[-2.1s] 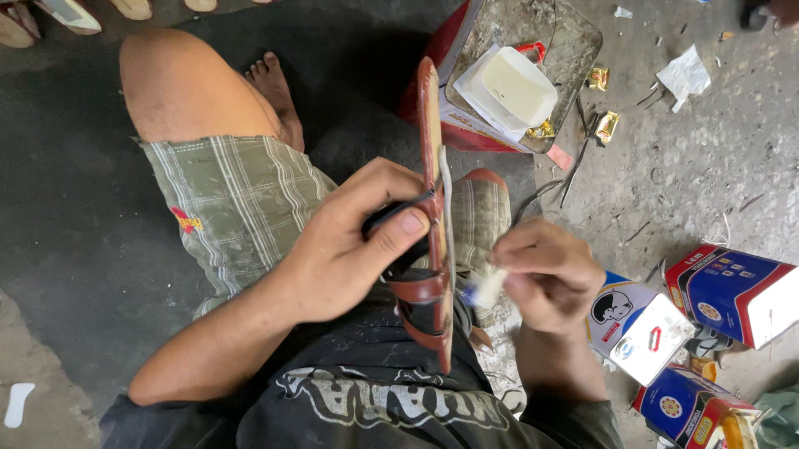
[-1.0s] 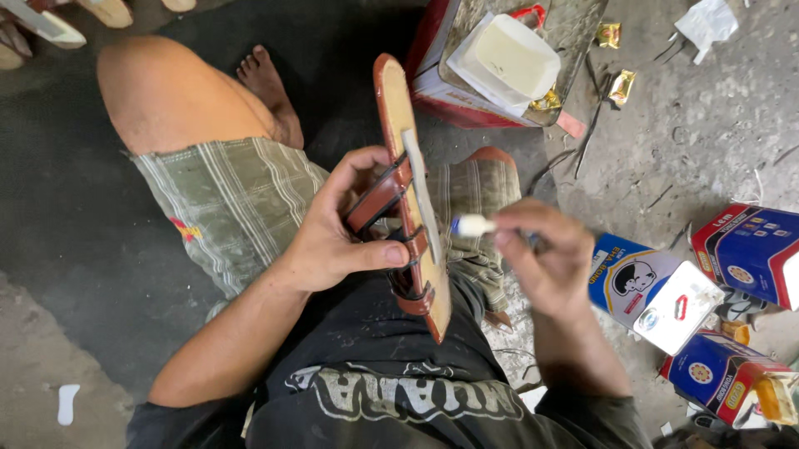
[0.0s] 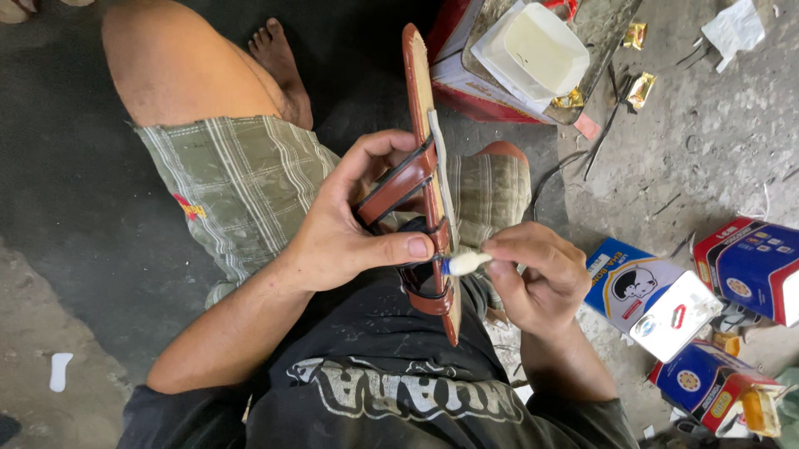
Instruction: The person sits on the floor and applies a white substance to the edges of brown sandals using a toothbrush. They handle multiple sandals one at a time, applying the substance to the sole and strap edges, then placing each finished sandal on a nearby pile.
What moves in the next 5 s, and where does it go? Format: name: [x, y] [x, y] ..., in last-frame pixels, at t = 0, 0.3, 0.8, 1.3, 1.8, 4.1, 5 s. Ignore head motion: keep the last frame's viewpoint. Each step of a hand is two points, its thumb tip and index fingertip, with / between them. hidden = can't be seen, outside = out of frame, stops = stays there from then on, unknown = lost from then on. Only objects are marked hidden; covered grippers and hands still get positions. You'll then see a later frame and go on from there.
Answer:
white toothbrush with blue bristles: [489, 257] [492, 245] [486, 267] [492, 274] [484, 176] [527, 123] [429, 224]
brown strapped sandal: [428, 193] [433, 196] [430, 190] [431, 185] [428, 204] outside hidden
left hand: [425, 249]/[414, 144] [428, 253]/[418, 147] [425, 239]/[418, 136] [423, 227]/[418, 129] [402, 248]/[402, 128] outside unknown
right hand: [491, 253]/[495, 244] [492, 247]/[496, 238] [488, 265]/[495, 257] [490, 271]/[496, 263] [485, 194]/[478, 191] [473, 141]/[479, 131] outside/[387, 390]

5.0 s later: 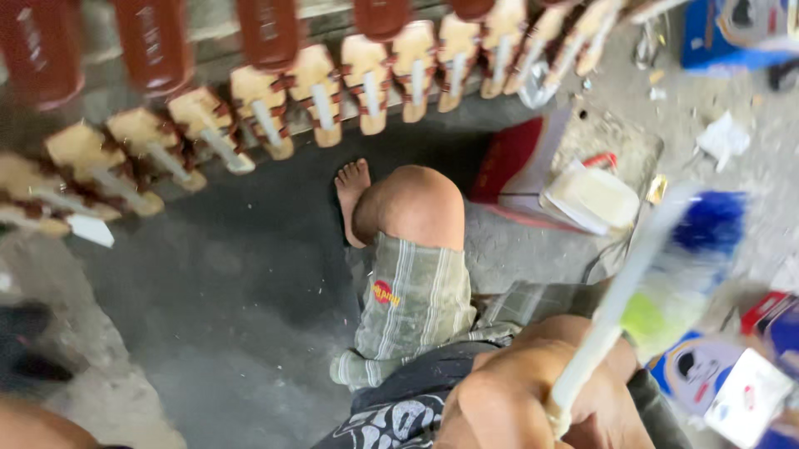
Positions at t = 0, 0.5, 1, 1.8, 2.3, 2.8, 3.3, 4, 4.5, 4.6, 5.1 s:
white toothbrush with blue bristles: [599, 343] outside outside [681, 297] [610, 273] [623, 248] [623, 198] [638, 290] [667, 310] [663, 299] [667, 314]
brown strapped sandal: hidden hidden [287, 177] [601, 215] [566, 233] [541, 243] [561, 246] [621, 244] [641, 256] [640, 259] [649, 269]
right hand: outside/[587, 421] outside outside [634, 320]/[660, 304] [582, 315]/[595, 291] [613, 266]/[630, 253] [629, 204]/[619, 193] [641, 302]/[643, 287] [666, 314]/[676, 303] [665, 307]/[677, 295] [661, 316]/[675, 307]

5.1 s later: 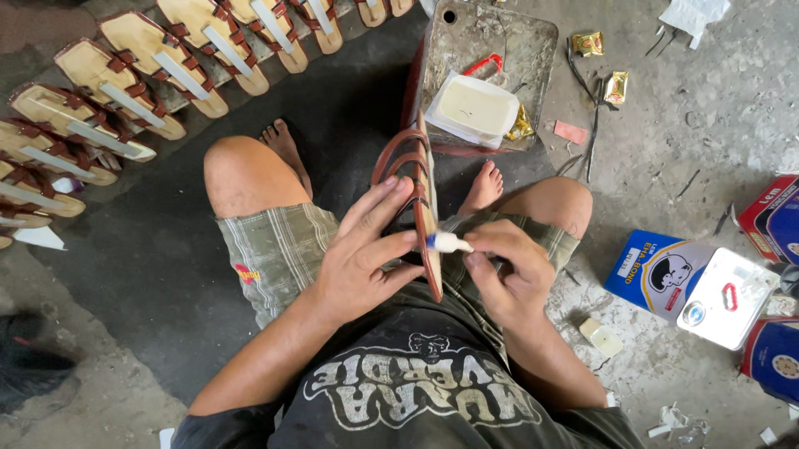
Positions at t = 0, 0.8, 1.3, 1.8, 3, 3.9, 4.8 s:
white toothbrush with blue bristles: [472, 247] [476, 241] [475, 248] [478, 240] [494, 118] [471, 218] [470, 225]
brown strapped sandal: [424, 203] [429, 237] [431, 233] [438, 272] [379, 247] [421, 261] [421, 261]
left hand: [428, 269]/[415, 231] [431, 290]/[411, 211] [436, 291]/[412, 189] [427, 298]/[429, 190] [322, 189]/[390, 196] [397, 216]/[409, 168] [391, 213]/[409, 161]
right hand: [472, 250]/[473, 239] [475, 244]/[477, 233] [474, 248]/[479, 243] [482, 239]/[487, 232] [488, 124]/[486, 120] [474, 214]/[478, 212] [478, 223]/[480, 219]

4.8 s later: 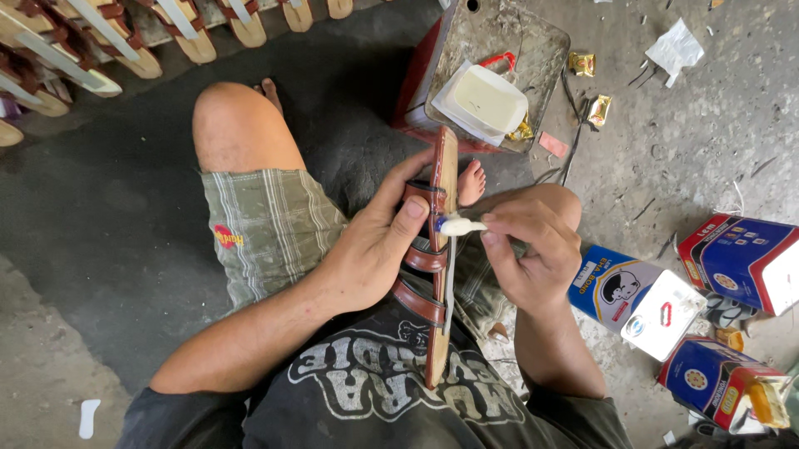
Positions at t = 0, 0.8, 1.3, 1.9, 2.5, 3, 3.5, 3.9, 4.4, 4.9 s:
white toothbrush with blue bristles: [483, 226] [479, 179] [513, 134] [507, 163] [469, 232] [475, 241] [468, 250] [468, 190] [491, 216] [447, 192]
brown strapped sandal: [437, 256] [423, 270] [411, 269] [403, 236] [425, 250] [420, 245] [420, 240] [412, 246] [433, 102] [355, 149]
left hand: [418, 203]/[433, 153] [382, 209]/[425, 170] [390, 258]/[391, 175] [389, 216]/[372, 142] [415, 234]/[396, 150] [413, 232]/[392, 146] [405, 234]/[380, 140] [397, 234]/[383, 143] [382, 157]/[385, 165] [335, 166]/[372, 154]
right hand: [490, 224]/[495, 221] [484, 191]/[489, 188] [512, 140]/[513, 129] [509, 164]/[508, 155] [472, 232]/[474, 226] [482, 240]/[485, 231] [472, 251]/[475, 245] [475, 200]/[479, 188] [457, 219]/[451, 206] [444, 207]/[447, 192]

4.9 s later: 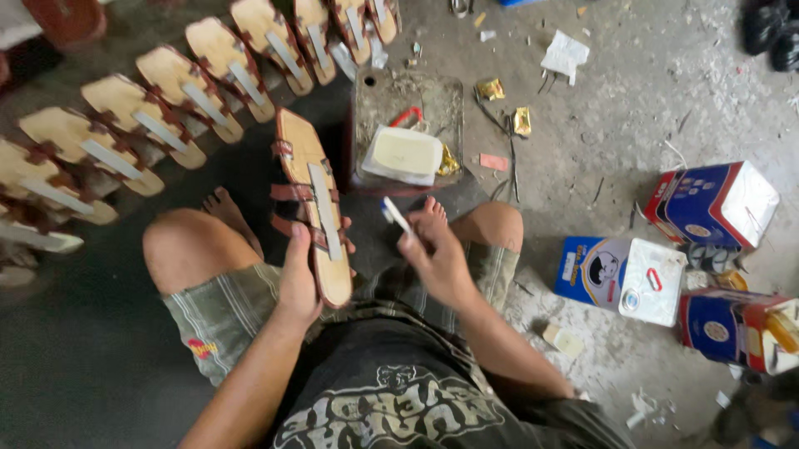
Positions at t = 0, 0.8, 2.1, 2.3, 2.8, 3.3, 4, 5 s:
white toothbrush with blue bristles: [404, 224] [450, 191] [420, 241] [411, 260] [419, 266] [414, 264] [416, 316] [450, 153]
brown strapped sandal: [311, 206] [337, 213] [374, 206] [363, 197] [361, 199] [362, 203] [345, 192] [341, 231]
left hand: [294, 226]/[330, 206] [312, 231]/[356, 223] [359, 255]/[389, 225] [349, 249]/[387, 221] [349, 248]/[384, 220] [349, 250]/[380, 215] [324, 221]/[373, 208] [363, 250]/[317, 212]
right hand: [404, 239]/[406, 224] [460, 198]/[453, 185] [427, 240]/[429, 235] [414, 260]/[417, 256] [424, 262]/[423, 257] [419, 263]/[422, 260] [385, 309]/[405, 285] [433, 151]/[431, 146]

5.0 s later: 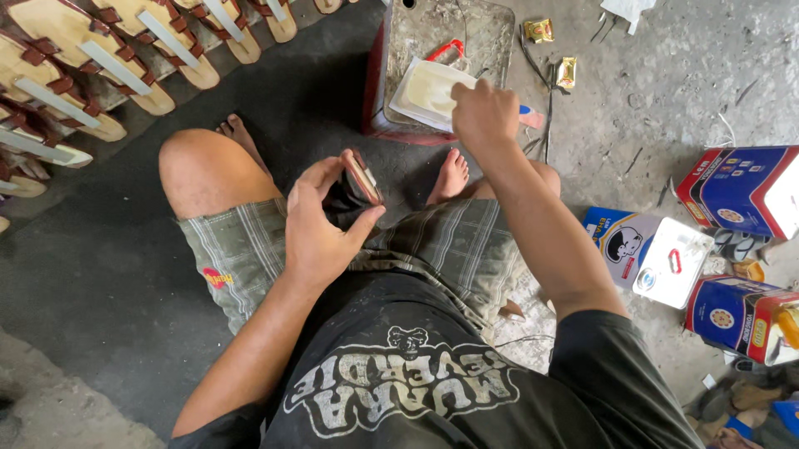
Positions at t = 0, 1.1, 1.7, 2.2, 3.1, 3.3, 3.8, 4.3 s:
white toothbrush with blue bristles: [481, 110] [437, 236] [451, 201] [475, 160] [457, 212] [460, 218] [452, 232] [456, 236]
brown strapped sandal: [357, 185] [380, 157] [414, 200] [418, 223] [403, 225] [403, 223] [393, 214] [392, 210]
left hand: [379, 207]/[332, 162] [385, 206]/[387, 198] [419, 256]/[408, 184] [410, 248]/[417, 178] [392, 211]/[397, 127] [388, 210]/[393, 125] [377, 200]/[375, 113] [379, 208]/[376, 124]
right hand: [462, 106]/[460, 100] [436, 241]/[436, 230] [455, 210]/[455, 197] [479, 170]/[478, 160] [460, 211]/[468, 212] [464, 214]/[466, 209] [453, 226]/[460, 222] [458, 229]/[462, 224]

